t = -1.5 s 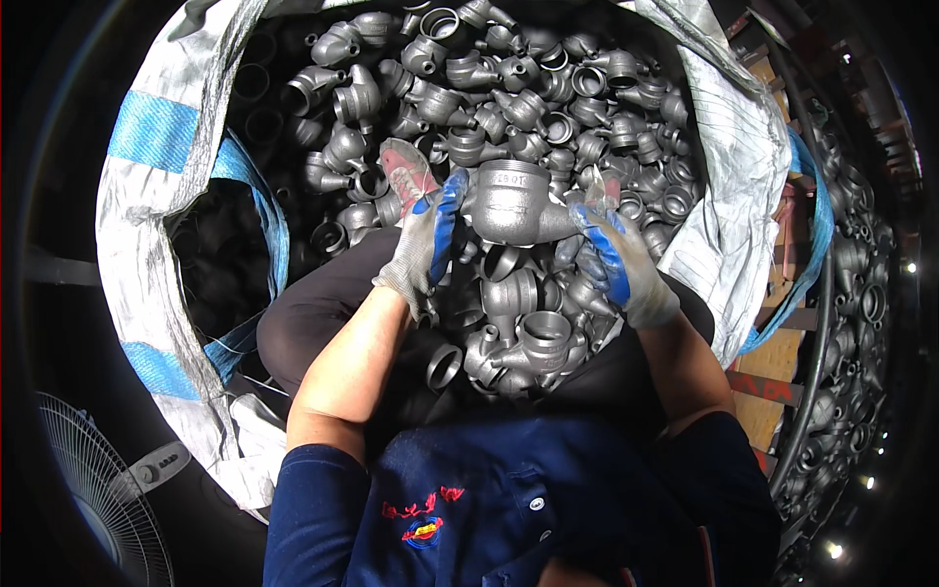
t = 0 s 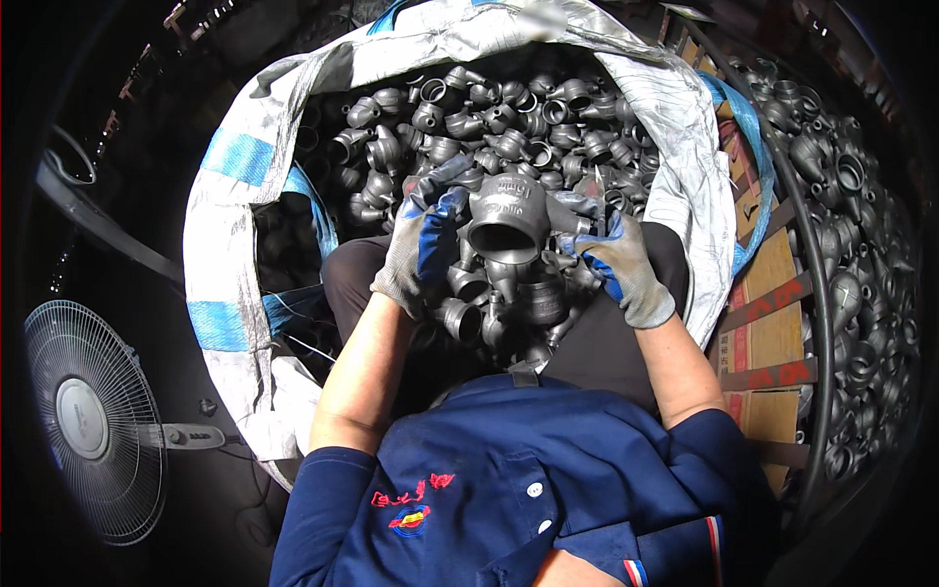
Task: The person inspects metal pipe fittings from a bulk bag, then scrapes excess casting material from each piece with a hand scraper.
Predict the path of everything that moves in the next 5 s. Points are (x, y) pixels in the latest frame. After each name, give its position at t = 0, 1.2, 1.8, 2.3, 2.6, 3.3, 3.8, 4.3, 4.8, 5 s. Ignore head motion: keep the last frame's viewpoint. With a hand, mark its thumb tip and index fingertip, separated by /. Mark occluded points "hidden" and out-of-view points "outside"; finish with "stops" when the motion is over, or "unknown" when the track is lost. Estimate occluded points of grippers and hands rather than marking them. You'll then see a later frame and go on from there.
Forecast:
grey cast metal pipe fitting: (509, 220) (512, 233) (501, 246) (501, 250) (498, 257) (500, 257) (486, 263) hidden hidden hidden
thin bent pale wire: hidden (459, 185) (459, 185) (459, 185) (459, 185) (473, 223) (615, 136) (728, 359) (660, 428) (660, 428)
small metal hand scraper: (434, 282) (442, 277) (448, 284) (451, 286) (452, 292) hidden hidden hidden hidden hidden
left hand: (467, 192)/(473, 166) (470, 212)/(477, 189) (468, 223)/(473, 226) (471, 230)/(475, 228) (463, 234)/(463, 227) (469, 234)/(468, 229) (455, 237)/(459, 230) unknown
right hand: (568, 240)/(568, 203) (550, 262)/(556, 222) (562, 255)/(543, 254) (551, 262)/(542, 262) (550, 222)/(539, 225) (489, 212)/(491, 209) (658, 128)/(650, 126) (736, 450)/(735, 437) (689, 484)/(703, 476) (701, 435)/(704, 430)

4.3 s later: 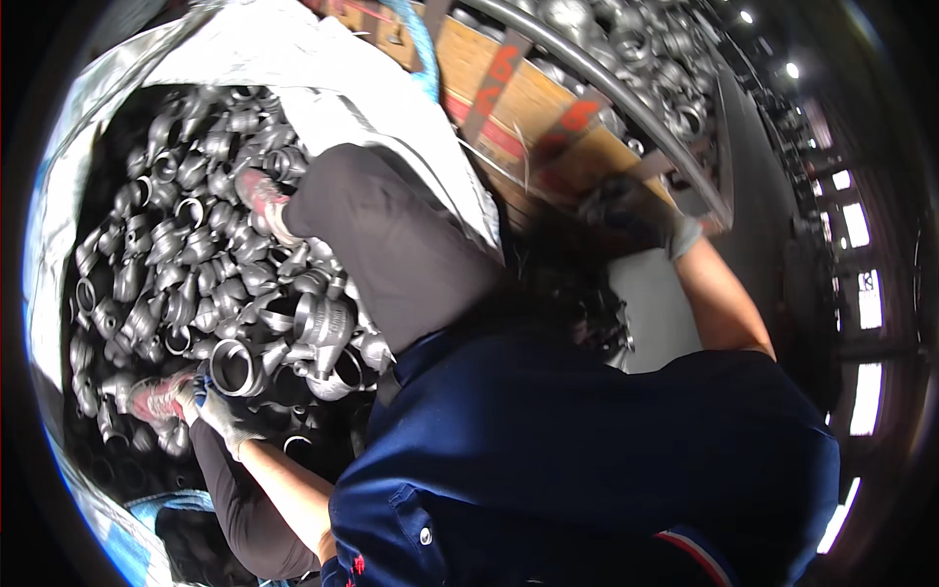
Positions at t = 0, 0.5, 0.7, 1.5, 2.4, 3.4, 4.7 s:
grey cast metal pipe fitting: hidden hidden hidden (259, 353) (219, 375) (221, 344) (236, 351)
thin bent pale wire: (506, 164) (518, 260) (518, 260) hidden hidden hidden hidden
small metal hand scraper: hidden hidden hidden (287, 397) (275, 410) (266, 418) hidden
right hand: (600, 216)/(585, 207) (588, 260)/(588, 241) (556, 234)/(551, 226) (303, 335)/(280, 325) (234, 396)/(202, 369) (259, 319)/(244, 308) (249, 305)/(241, 307)

